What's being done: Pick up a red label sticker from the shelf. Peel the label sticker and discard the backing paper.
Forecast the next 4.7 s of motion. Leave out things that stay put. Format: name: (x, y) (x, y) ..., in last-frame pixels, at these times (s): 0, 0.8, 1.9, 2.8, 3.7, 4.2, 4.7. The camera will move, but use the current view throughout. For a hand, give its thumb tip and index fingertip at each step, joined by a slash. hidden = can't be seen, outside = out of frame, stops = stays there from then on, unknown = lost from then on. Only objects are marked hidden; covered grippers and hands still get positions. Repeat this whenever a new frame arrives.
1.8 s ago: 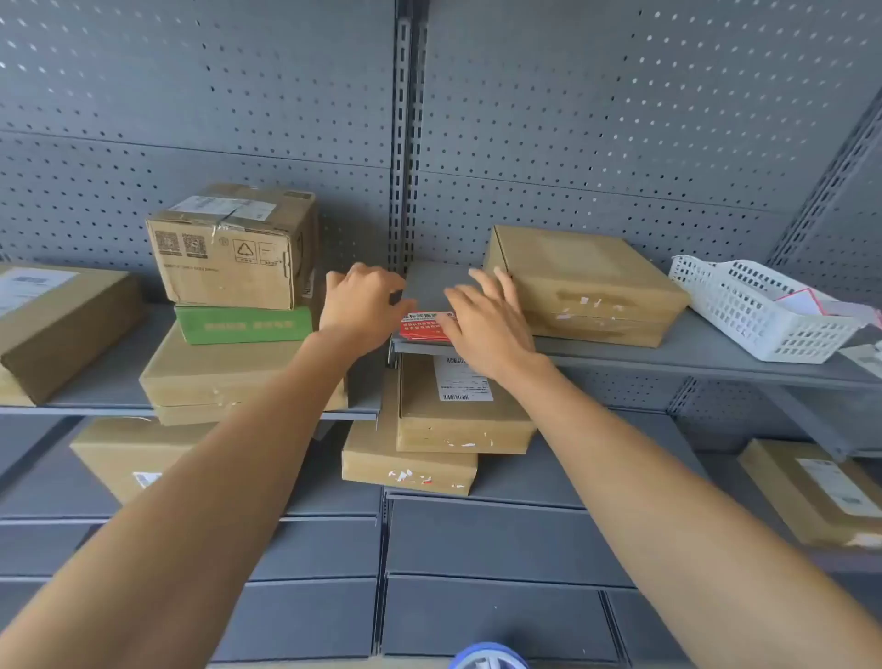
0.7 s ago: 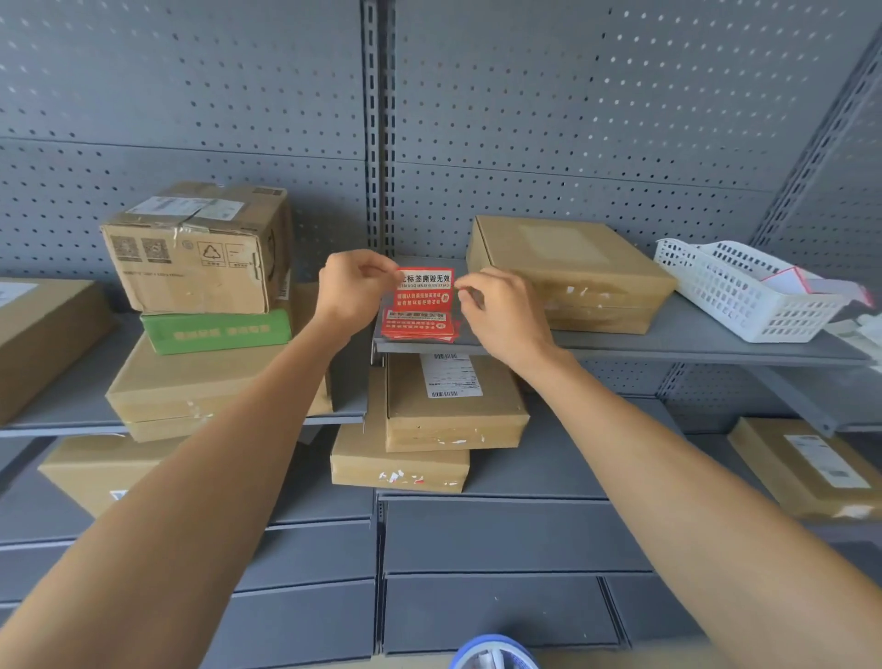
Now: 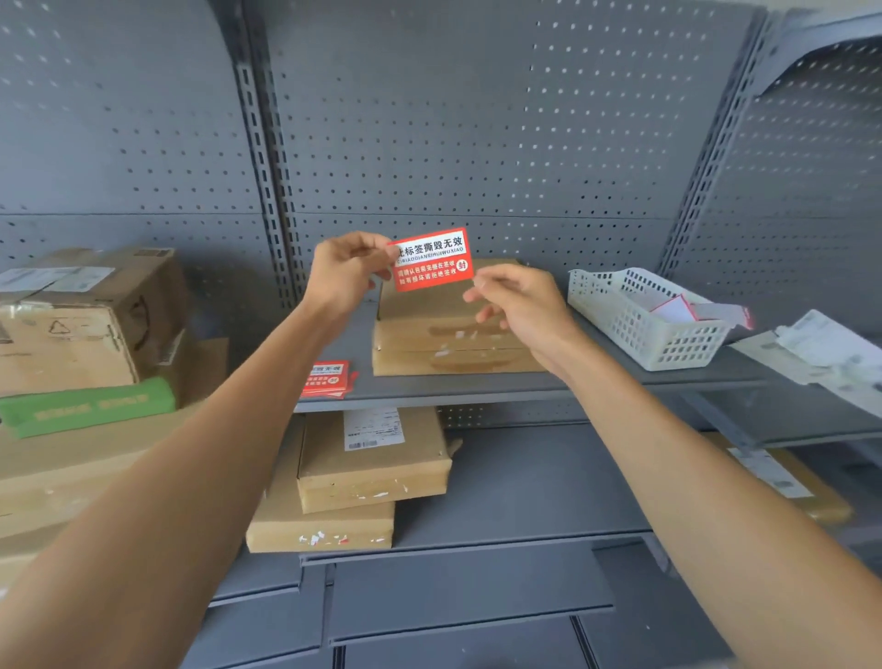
red and white label sticker: (433, 259) (495, 243) (508, 269) (465, 211) (536, 213) (612, 225) (611, 227)
red-edged white backing paper: hidden hidden hidden (515, 220) (626, 229) (695, 296) (696, 304)
left hand: (393, 250)/(391, 260) (457, 237)/(456, 243) (505, 241)/(517, 254) (426, 218)/(441, 233) (501, 215)/(515, 225) (575, 229)/(591, 236) (578, 231)/(591, 240)
right hand: (482, 280)/(471, 278) (539, 261)/(527, 266) (518, 252)/(510, 260) (550, 248)/(539, 249) (657, 245)/(648, 245) (736, 308)/(728, 310) (718, 273)/(707, 266)

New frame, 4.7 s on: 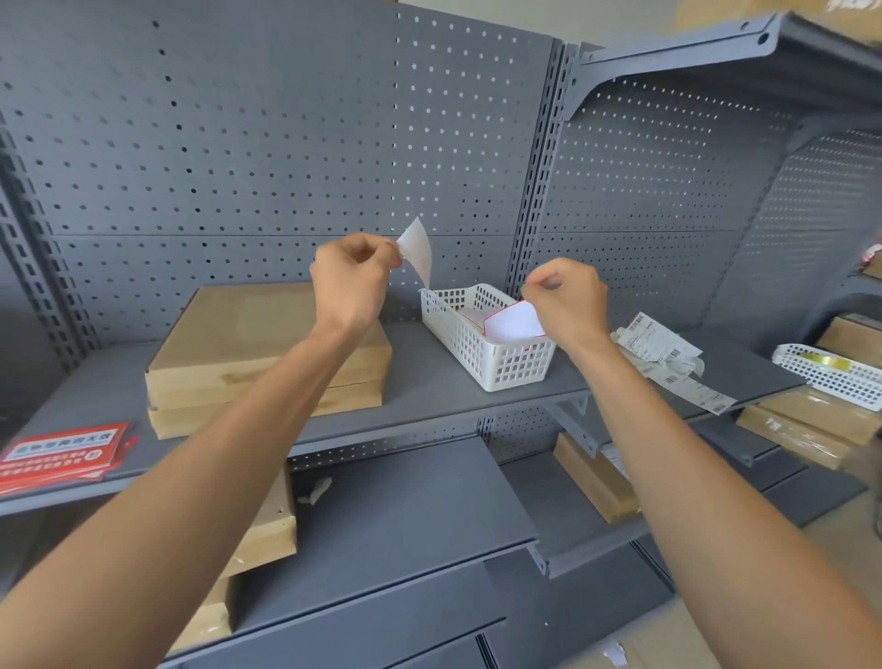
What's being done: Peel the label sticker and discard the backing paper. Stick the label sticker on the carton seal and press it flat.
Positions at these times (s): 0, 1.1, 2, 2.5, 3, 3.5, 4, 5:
red and white label sticker: (416, 250) (305, 275) (279, 319) (273, 374) (291, 403) (289, 399) stops
left hand: (388, 254)/(400, 264) (315, 279)/(302, 282) (222, 328)/(232, 338) (227, 385)/(233, 388) (242, 405)/(244, 401) (242, 396)/(246, 399) (244, 395)/(247, 405) (266, 370)/(207, 334)
right hand: (532, 292)/(521, 285) (328, 268)/(322, 257) (324, 302)/(322, 293) (310, 364)/(308, 360) (336, 394)/(326, 396) (332, 390)/(327, 391) (329, 386)/(329, 391) (303, 362)/(359, 327)

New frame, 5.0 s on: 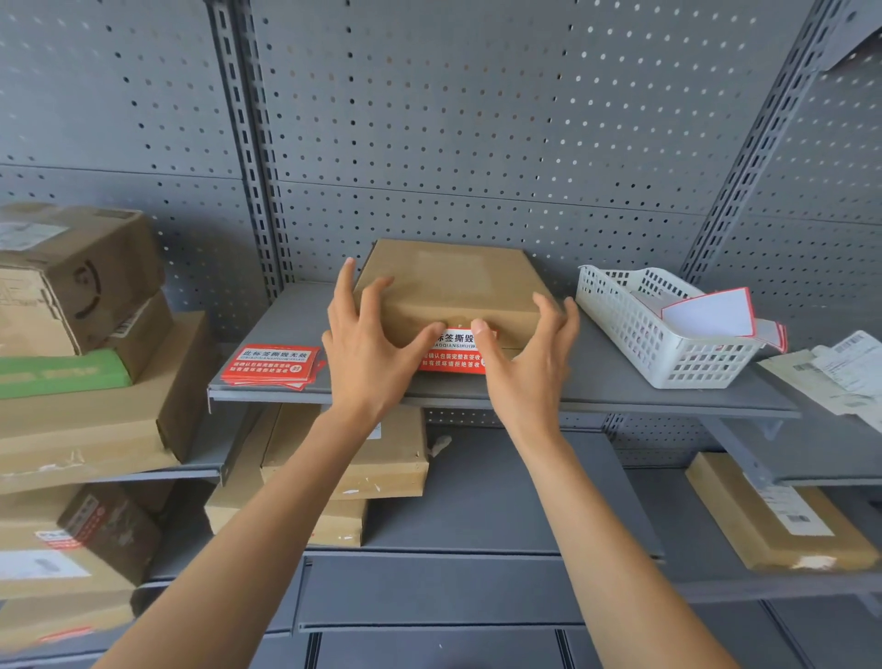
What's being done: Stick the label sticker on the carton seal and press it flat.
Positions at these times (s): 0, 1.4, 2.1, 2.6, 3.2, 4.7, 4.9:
red and white label sticker: (453, 350) (481, 274) (470, 276) (468, 270) (462, 279) (464, 296) (460, 299)
flat plain brown carton: (449, 301) (481, 266) (471, 267) (469, 265) (465, 270) (465, 285) (461, 286)
left hand: (443, 321)/(395, 279) (429, 227)/(427, 197) (446, 258)/(423, 194) (464, 285)/(425, 197) (420, 283)/(423, 216) (436, 263)/(423, 237) (414, 259)/(420, 237)
right hand: (477, 320)/(532, 294) (533, 248)/(538, 221) (492, 268)/(543, 214) (467, 284)/(544, 209) (508, 294)/(542, 226) (501, 271)/(526, 241) (513, 276)/(522, 242)

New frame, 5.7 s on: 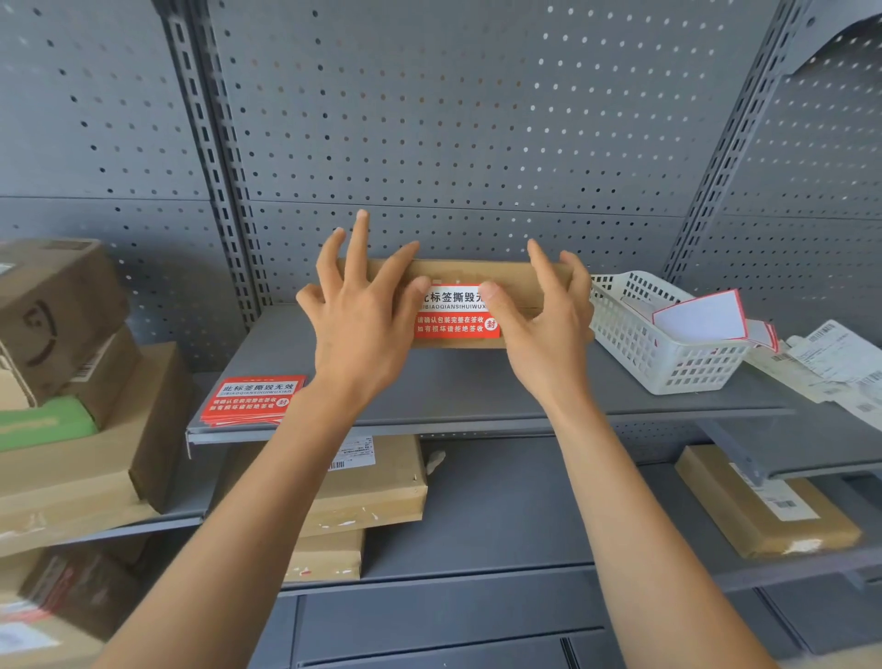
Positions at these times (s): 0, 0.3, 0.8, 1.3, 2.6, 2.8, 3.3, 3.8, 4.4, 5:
red and white label sticker: (458, 312) (457, 310) (455, 309) (450, 311) (443, 350) (441, 345) (442, 330) (444, 318) (450, 309) (434, 372)
flat plain brown carton: (459, 302) (459, 301) (457, 300) (451, 302) (440, 320) (439, 318) (442, 314) (443, 307) (447, 299) (428, 326)
left hand: (419, 277)/(410, 249) (427, 293)/(407, 242) (453, 323)/(416, 249) (436, 332)/(407, 245) (399, 362)/(396, 291) (406, 363)/(394, 287) (431, 350)/(397, 269) (429, 336)/(398, 253) (430, 324)/(400, 244) (395, 338)/(392, 302)
right hand: (487, 281)/(529, 241) (484, 296)/(528, 239) (462, 324)/(531, 235) (470, 332)/(527, 239) (467, 369)/(515, 278) (471, 364)/(515, 276) (475, 347)/(518, 259) (488, 332)/(521, 247) (473, 317)/(521, 236) (504, 335)/(497, 298)

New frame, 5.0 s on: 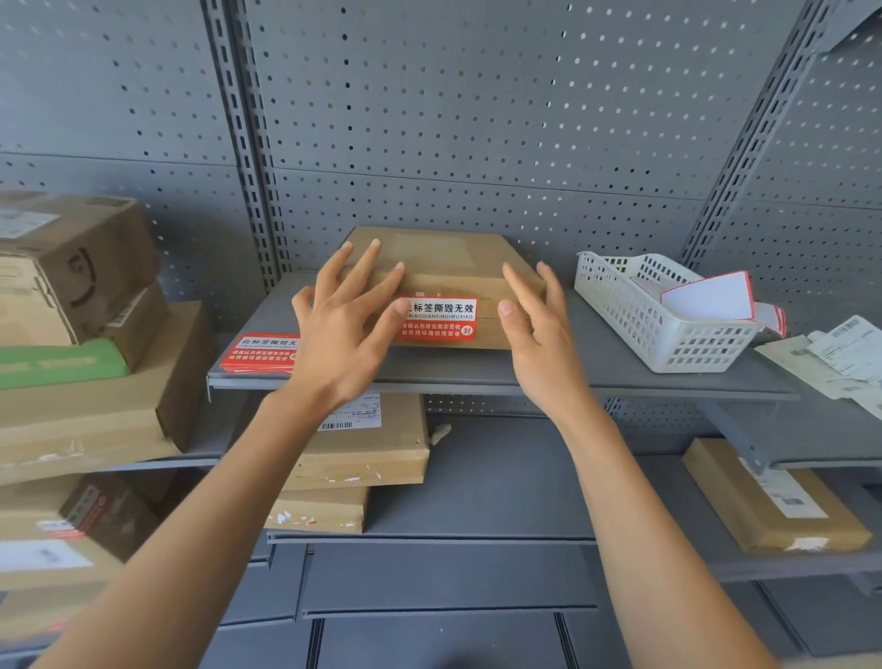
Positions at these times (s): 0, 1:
left hand: (401, 295)/(401, 265) (392, 304)/(399, 285)
right hand: (507, 301)/(503, 266) (506, 329)/(509, 282)

